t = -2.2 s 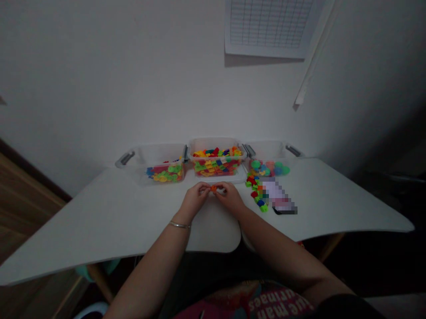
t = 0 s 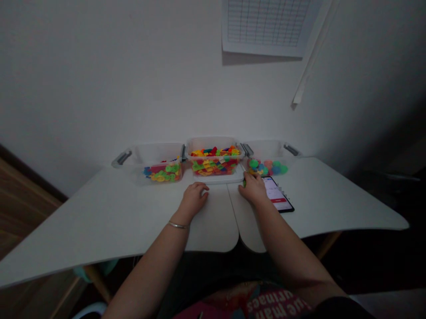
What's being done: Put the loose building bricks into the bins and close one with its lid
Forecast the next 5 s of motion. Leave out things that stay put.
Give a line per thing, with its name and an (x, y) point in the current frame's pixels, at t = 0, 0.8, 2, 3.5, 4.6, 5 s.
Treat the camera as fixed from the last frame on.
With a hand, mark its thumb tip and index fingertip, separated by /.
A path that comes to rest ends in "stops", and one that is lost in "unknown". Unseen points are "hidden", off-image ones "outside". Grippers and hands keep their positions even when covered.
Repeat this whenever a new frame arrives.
bunch of colourful bricks: (253, 188) (253, 188) (234, 195) (220, 198) (223, 194) (223, 192)
blue brick: hidden (253, 179) (253, 179) (253, 179) (234, 184) (228, 185)
left hand: (205, 194)/(208, 190) (206, 193)/(209, 191) (206, 194)/(208, 191) (219, 209)/(219, 185) (224, 209)/(228, 207) (226, 210)/(230, 204)
right hand: (241, 184)/(245, 172) (229, 185)/(226, 183) (236, 188)/(234, 183) (224, 182)/(223, 177) (241, 188)/(240, 181) (232, 191)/(229, 185)

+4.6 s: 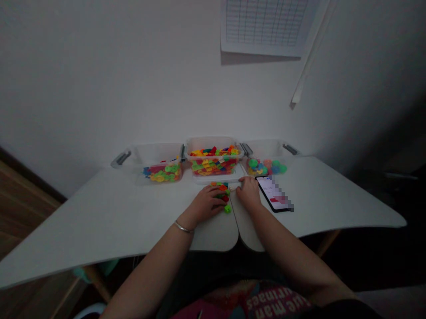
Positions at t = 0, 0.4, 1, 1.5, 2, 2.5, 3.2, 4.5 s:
bunch of colourful bricks: (222, 193) (223, 191) (220, 190) (214, 190) stops
white brick: hidden (231, 187) (230, 188) (231, 189) (239, 170) (234, 150) hidden hidden
left hand: (224, 209)/(227, 206) (226, 209)/(230, 203) (217, 199)/(220, 194) (210, 195)/(209, 189) (209, 192)/(209, 186) (206, 190)/(207, 186) (210, 195)/(210, 186) (210, 195)/(211, 185)
right hand: (241, 187)/(240, 180) (232, 190)/(229, 185) (229, 192)/(227, 186) (231, 192)/(230, 186) (238, 173)/(242, 166) (233, 153)/(232, 152) (227, 162)/(226, 155) (232, 190)/(226, 186)

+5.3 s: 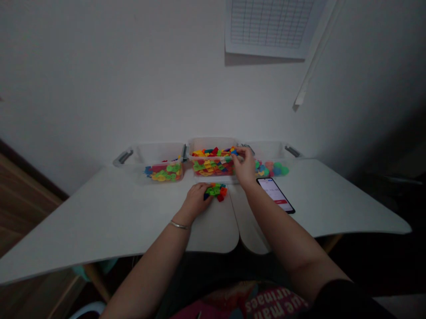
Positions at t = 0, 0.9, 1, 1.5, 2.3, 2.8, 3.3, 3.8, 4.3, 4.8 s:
square orange brick: (224, 191) (224, 191) (224, 191) (224, 191) (230, 182) (237, 152) (220, 153) stops
left hand: (211, 196)/(212, 186) (210, 197)/(212, 186) (210, 196)/(212, 186) (208, 195)/(210, 186) (205, 191)/(206, 185) stops
right hand: (234, 155)/(236, 151) (225, 162)/(227, 154) (226, 162)/(227, 152) (227, 190)/(222, 185) (232, 185)/(231, 179) (240, 156)/(238, 148) (224, 165)/(225, 152) (228, 170)/(225, 157) (224, 185)/(222, 181) (225, 190)/(224, 189)

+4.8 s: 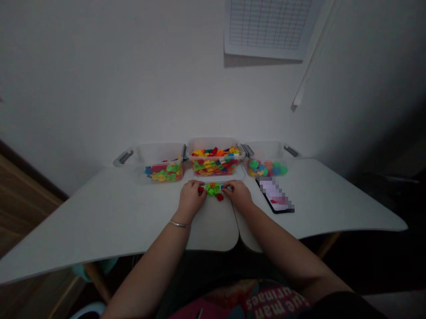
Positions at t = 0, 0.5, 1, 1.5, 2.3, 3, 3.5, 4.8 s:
teal brick: (225, 187) (226, 187) (231, 177) (230, 151) hidden hidden hidden hidden
long red brick: (200, 190) (200, 189) (202, 187) (205, 188) (209, 186) (213, 188) (216, 186) (227, 149)
dark blue brick: hidden (199, 193) (200, 192) (201, 192) (205, 189) (208, 191) (203, 188) (202, 189)
right hand: (224, 189)/(223, 188) (225, 189)/(226, 190) (231, 180)/(228, 174) (232, 154)/(231, 153) (219, 180)/(215, 175) (217, 191)/(215, 185) (221, 188)/(220, 184) (224, 156)/(226, 153)

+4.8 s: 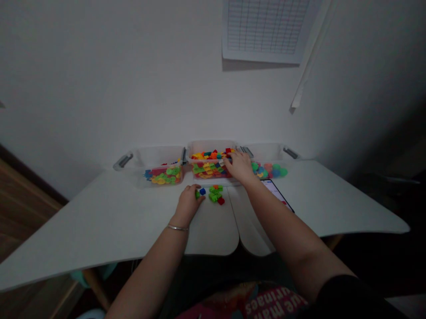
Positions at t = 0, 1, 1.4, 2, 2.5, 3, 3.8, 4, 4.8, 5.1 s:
green brick: (198, 193) (206, 190) (208, 192) (219, 180) (227, 158) hidden hidden hidden hidden hidden
light green brick: hidden hidden hidden (202, 193) (200, 191) (200, 190) hidden hidden (233, 158) (233, 155)
left hand: (202, 197)/(200, 188) (208, 192)/(205, 181) (209, 195)/(211, 185) (207, 193)/(206, 181) (206, 194)/(204, 183) (207, 196)/(203, 182) (209, 192)/(199, 173) (209, 192)/(202, 174) (201, 192)/(205, 185) (201, 194)/(206, 187)
right hand: (224, 159)/(226, 156) (215, 188)/(214, 185) (212, 192)/(213, 191) (221, 182)/(220, 179) (232, 158)/(227, 156) (222, 166)/(220, 158) (208, 197)/(201, 190) (206, 198)/(202, 193) (233, 160)/(232, 157) (233, 156)/(230, 153)

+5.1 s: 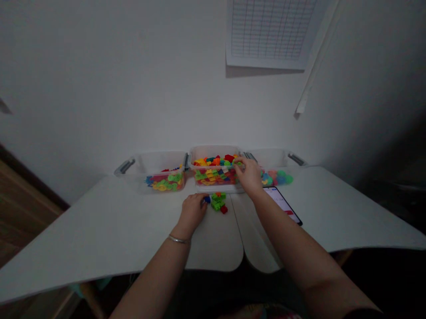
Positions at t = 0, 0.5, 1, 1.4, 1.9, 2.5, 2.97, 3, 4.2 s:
dark blue brick: (207, 199) (208, 200) (209, 199) (211, 198) (221, 190) (236, 162) hidden hidden hidden
left hand: (204, 203)/(209, 196) (206, 205)/(210, 196) (209, 204)/(209, 197) (211, 201)/(209, 191) (210, 200)/(213, 194) (211, 207)/(217, 198) (209, 205)/(214, 201) (209, 205)/(214, 201) (206, 205)/(208, 201)
right hand: (237, 164)/(234, 161) (230, 173)/(230, 162) (226, 187)/(219, 183) (216, 202)/(210, 197) (223, 195)/(218, 187) (240, 165)/(234, 158) (228, 170)/(229, 163) (227, 170)/(229, 163) (217, 210)/(212, 197)

